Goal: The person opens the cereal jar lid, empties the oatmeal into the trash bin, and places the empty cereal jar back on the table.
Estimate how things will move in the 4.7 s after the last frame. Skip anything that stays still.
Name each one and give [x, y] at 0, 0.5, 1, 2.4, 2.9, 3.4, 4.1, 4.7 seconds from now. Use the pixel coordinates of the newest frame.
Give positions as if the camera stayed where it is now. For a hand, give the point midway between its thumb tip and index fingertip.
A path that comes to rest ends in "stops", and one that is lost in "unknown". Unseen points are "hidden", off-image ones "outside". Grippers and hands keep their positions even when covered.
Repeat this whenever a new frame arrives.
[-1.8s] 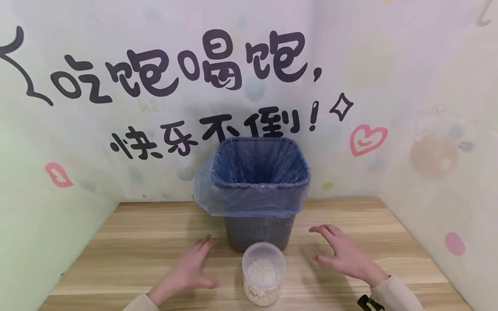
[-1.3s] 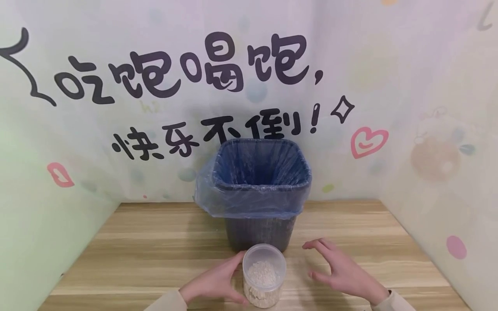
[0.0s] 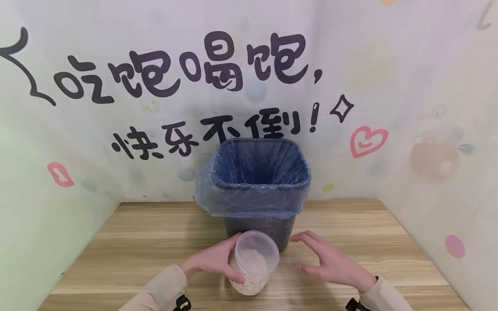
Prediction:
clear plastic cereal jar: [253, 266] [250, 262] [251, 264] [245, 280] [245, 268] [247, 267] [235, 271] [224, 267]
round translucent jar lid: [257, 253] [258, 250] [263, 252] [261, 272] [264, 259] [267, 259] [268, 266] [286, 270]
left hand: [249, 258] [249, 254] [253, 257] [253, 271] [255, 262] [258, 262] [246, 268] [230, 265]
right hand: [293, 252] [266, 245] [254, 249] [257, 285] [264, 258] [258, 246] [259, 277] [279, 278]

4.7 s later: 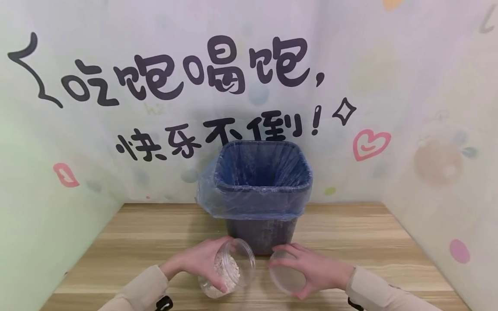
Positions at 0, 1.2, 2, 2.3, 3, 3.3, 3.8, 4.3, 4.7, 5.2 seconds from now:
clear plastic cereal jar: [226, 269] [203, 264] [185, 248] [184, 248] [165, 218] [173, 197] [184, 169] [198, 153] [205, 147] [205, 143]
round translucent jar lid: [287, 272] [315, 266] stops
left hand: [231, 266] [205, 259] [185, 243] [184, 243] [167, 210] [173, 191] [184, 166] [199, 151] [209, 143] [211, 140]
right hand: [280, 280] [310, 235] [302, 157] [299, 162] [299, 161] [298, 162] [300, 165] [303, 168] stops

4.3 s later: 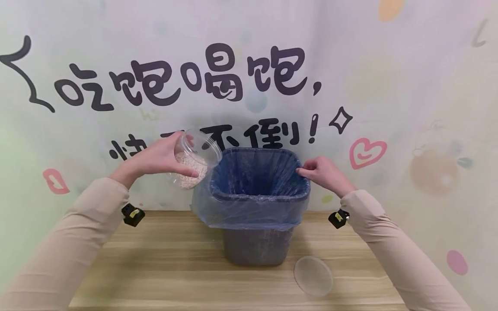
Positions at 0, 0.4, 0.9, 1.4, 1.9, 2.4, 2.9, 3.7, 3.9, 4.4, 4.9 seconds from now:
clear plastic cereal jar: [195, 160] [202, 153] stops
left hand: [195, 157] [206, 149] [208, 146] [208, 152] [209, 153] [209, 153] [211, 151] [213, 151] [213, 152] [205, 153] [210, 151]

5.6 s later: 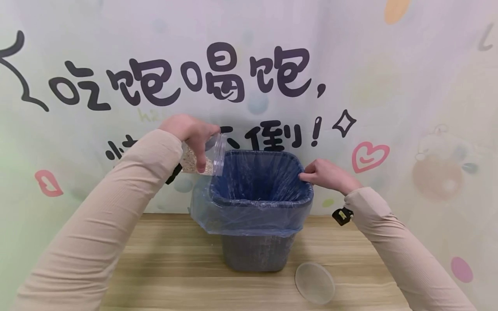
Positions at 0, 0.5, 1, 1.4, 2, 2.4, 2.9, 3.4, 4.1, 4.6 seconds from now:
clear plastic cereal jar: [201, 153] [204, 152] [205, 153] [205, 152] [205, 153] [205, 153] [206, 153] [210, 153] stops

